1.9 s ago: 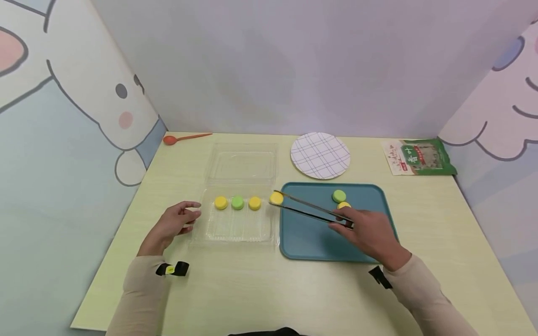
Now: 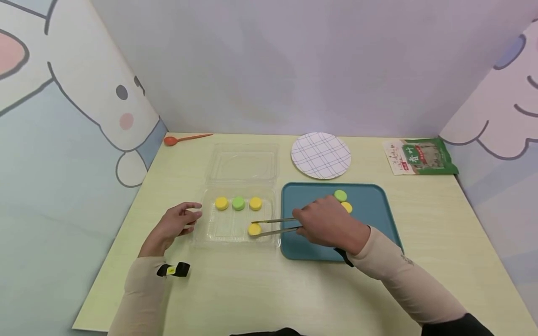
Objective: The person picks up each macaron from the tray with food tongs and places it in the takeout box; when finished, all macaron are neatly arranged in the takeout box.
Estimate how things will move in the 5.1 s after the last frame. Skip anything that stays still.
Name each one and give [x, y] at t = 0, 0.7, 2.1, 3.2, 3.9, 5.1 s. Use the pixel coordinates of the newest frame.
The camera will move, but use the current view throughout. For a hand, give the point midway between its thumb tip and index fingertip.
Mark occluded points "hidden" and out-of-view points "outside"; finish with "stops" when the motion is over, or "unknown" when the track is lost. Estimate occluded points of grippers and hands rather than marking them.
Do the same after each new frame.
metal food tongs: [284, 225] [289, 223] [334, 213] [367, 216] [367, 214] [356, 213]
green macaron: [340, 195] [340, 195] [340, 195] [340, 195] [340, 196] [325, 195]
right hand: [305, 233] [308, 233] [352, 231] [387, 235] [388, 234] [377, 232]

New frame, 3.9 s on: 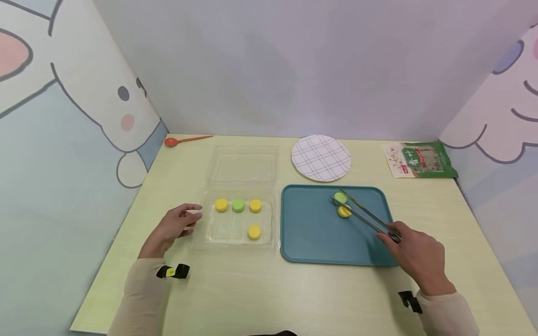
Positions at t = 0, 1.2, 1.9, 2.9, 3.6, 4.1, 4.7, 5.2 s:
metal food tongs: [367, 217] [356, 216] [342, 211] [311, 211] [282, 223] [271, 230] stops
green macaron: [340, 198] [325, 197] [310, 191] [277, 197] [249, 214] [238, 225] stops
right hand: [388, 237] [377, 234] [360, 228] [329, 226] [301, 235] [288, 240] stops

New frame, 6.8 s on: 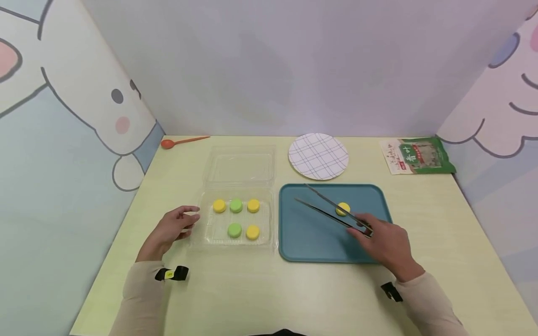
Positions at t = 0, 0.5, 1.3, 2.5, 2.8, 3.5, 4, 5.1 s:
metal food tongs: [337, 213] [359, 221] [378, 234] [356, 223] [342, 217] [315, 210] [284, 216] [247, 228]
yellow macaron: [343, 209] [343, 209] [344, 208] [320, 201] [307, 197] [278, 193] [250, 206] [216, 227]
right hand: [354, 228] [377, 239] [397, 255] [374, 242] [359, 234] [333, 225] [306, 228] [264, 237]

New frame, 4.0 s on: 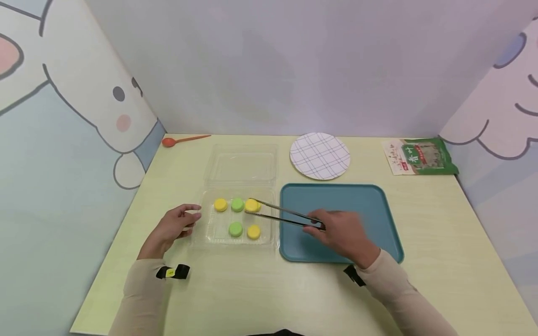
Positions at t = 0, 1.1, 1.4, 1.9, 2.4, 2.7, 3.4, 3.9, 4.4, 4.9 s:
metal food tongs: [286, 216] [248, 228] [247, 228] [247, 227] [254, 226] [262, 222] [319, 213] [365, 206] [405, 211] [418, 217]
yellow macaron: [251, 205] [216, 226] stops
right hand: [307, 228] [265, 237] [263, 237] [263, 236] [271, 235] [281, 233] [335, 227] [381, 225] [425, 231] [435, 238]

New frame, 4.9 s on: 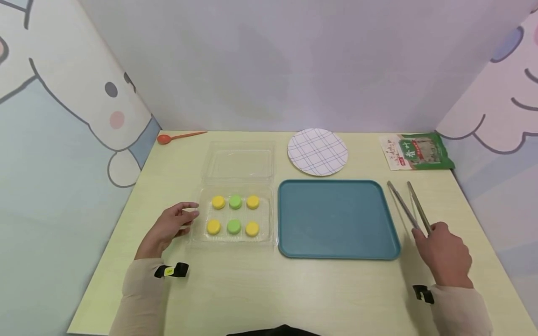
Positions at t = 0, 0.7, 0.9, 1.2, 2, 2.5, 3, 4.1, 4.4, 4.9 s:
metal food tongs: [415, 213] [411, 223] stops
clear plastic hinged takeout box: [237, 197] [237, 197] [237, 197] [237, 197] [237, 196] [236, 196] [236, 197] [233, 212] stops
left hand: [195, 210] [195, 211] [195, 211] [190, 195] [202, 165] [198, 162] [193, 168] [186, 195] [186, 198] [183, 212]
right hand: [432, 233] [417, 239] [401, 207] [326, 184] [273, 160] [274, 150] [274, 156] [276, 206] [277, 212] [278, 224]

